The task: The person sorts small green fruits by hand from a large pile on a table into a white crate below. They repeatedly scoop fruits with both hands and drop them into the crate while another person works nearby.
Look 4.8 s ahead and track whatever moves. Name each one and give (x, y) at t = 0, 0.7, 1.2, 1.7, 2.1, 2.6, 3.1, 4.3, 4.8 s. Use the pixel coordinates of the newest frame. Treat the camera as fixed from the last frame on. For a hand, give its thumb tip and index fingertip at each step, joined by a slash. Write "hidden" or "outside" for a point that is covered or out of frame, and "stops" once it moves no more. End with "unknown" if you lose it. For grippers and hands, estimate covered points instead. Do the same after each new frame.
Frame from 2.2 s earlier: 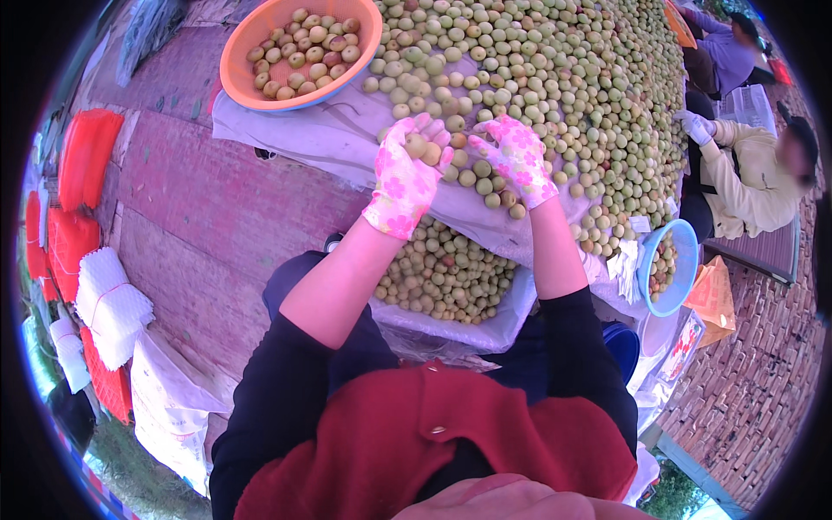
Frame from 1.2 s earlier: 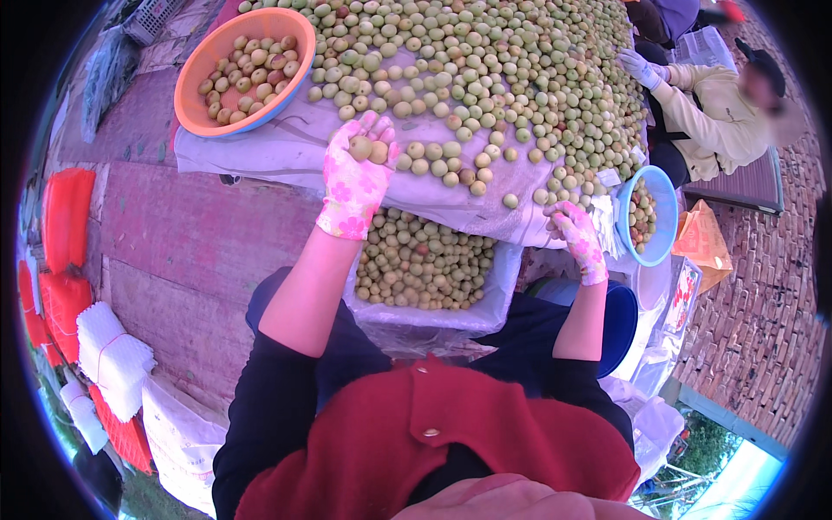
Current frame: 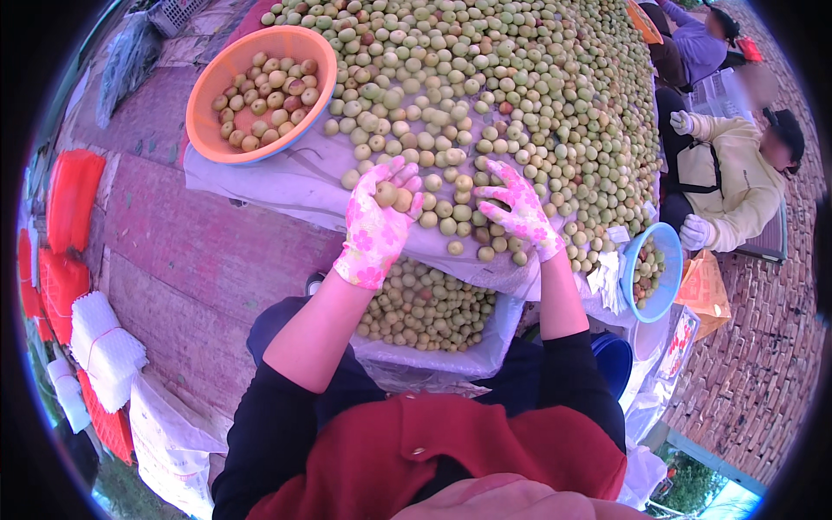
right hand: (489, 179)/(488, 159) (509, 141)/(516, 122) (466, 150)/(482, 128) (486, 111)/(491, 104) (490, 93)/(494, 87) (458, 103)/(457, 91) (430, 95)/(426, 86) (541, 146)/(547, 134) (470, 200)/(472, 193)

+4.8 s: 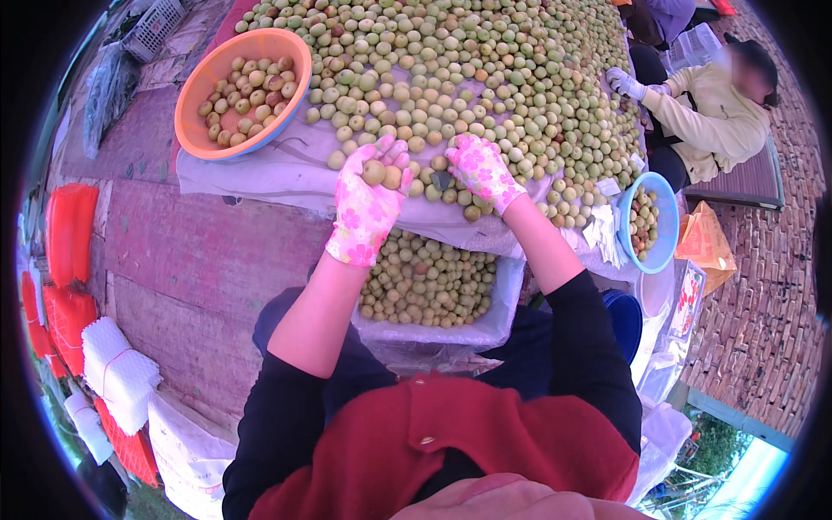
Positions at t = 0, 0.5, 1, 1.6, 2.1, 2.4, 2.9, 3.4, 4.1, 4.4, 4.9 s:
right hand: (454, 168)/(456, 162) (455, 179)/(458, 164) (624, 293)/(639, 286) (470, 134)/(492, 110) (513, 120)/(527, 97) (494, 133)/(498, 113) (525, 163)/(524, 150) (532, 156)/(545, 135) (514, 78)/(523, 62) (475, 103)/(484, 81) (478, 88)/(481, 76)

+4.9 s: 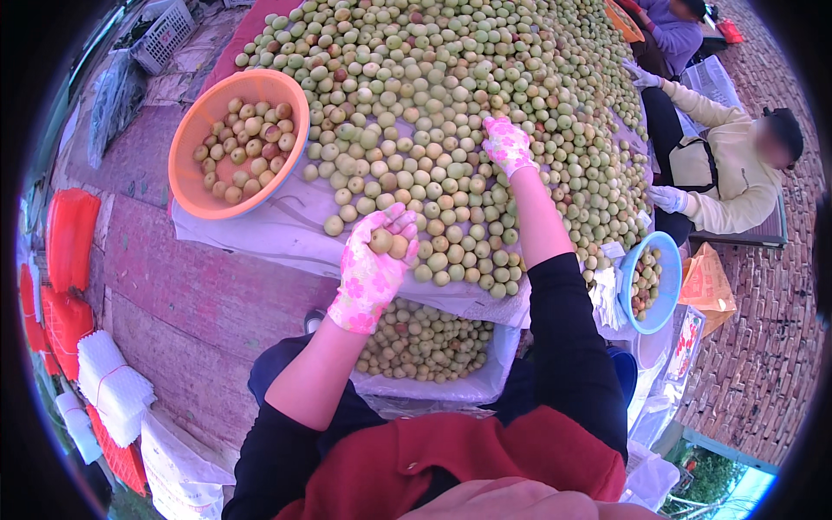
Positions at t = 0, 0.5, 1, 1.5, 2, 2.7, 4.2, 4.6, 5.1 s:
handful of green fruits: (389, 243) (391, 240) (393, 239) (395, 238) (399, 237) (397, 240) (399, 234) (404, 237) (410, 252)
small green fruit: hidden hidden hidden hidden hidden hidden (482, 120) (458, 139) (450, 173)
small yellow-green fruit: hidden hidden hidden hidden hidden hidden (497, 138) (482, 165) (472, 206)
left hand: (373, 217)/(395, 206) (377, 213)/(399, 203) (381, 213)/(403, 206) (382, 212)/(404, 204) (387, 207)/(410, 196) (388, 212)/(411, 206) (385, 206)/(411, 199) (391, 208)/(419, 196) (410, 235)/(429, 208)
right hand: (486, 141)/(489, 128) (484, 140)/(485, 130) (464, 108)/(467, 97) (450, 91)/(454, 83) (446, 107)/(437, 95) (454, 80)/(459, 69) (494, 104)/(466, 96) (477, 130)/(448, 118) (471, 166)/(441, 149)

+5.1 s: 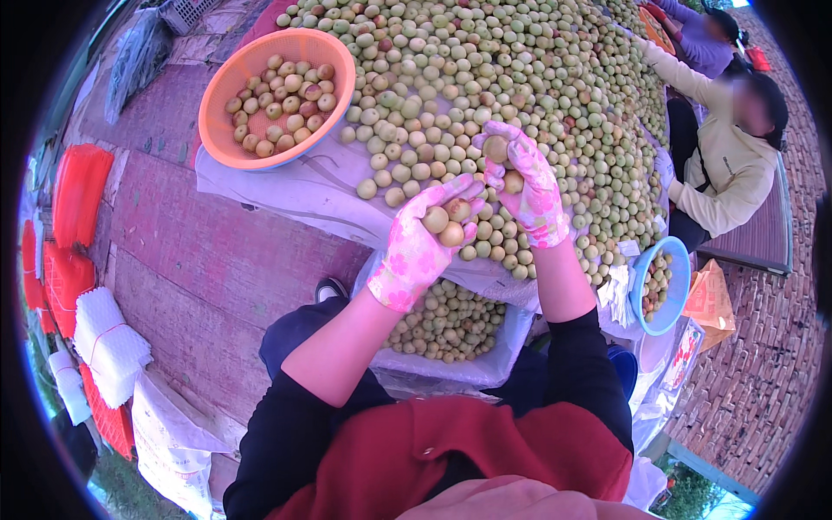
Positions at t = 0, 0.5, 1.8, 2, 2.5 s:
handful of green fruits: (447, 221) (452, 258) (433, 333) hidden hidden
small green fruit: (495, 148) (546, 190) hidden hidden hidden
small yellow-green fruit: (514, 182) (463, 233) hidden hidden hidden
left hand: (450, 203)/(469, 180) (447, 216)/(485, 208) (447, 311)/(450, 311) (465, 343)/(470, 313) (399, 270)/(396, 258)
right hand: (518, 143)/(488, 125) (573, 196)/(549, 162) (632, 373)/(627, 351) (596, 322)/(590, 304) (546, 245)/(555, 225)

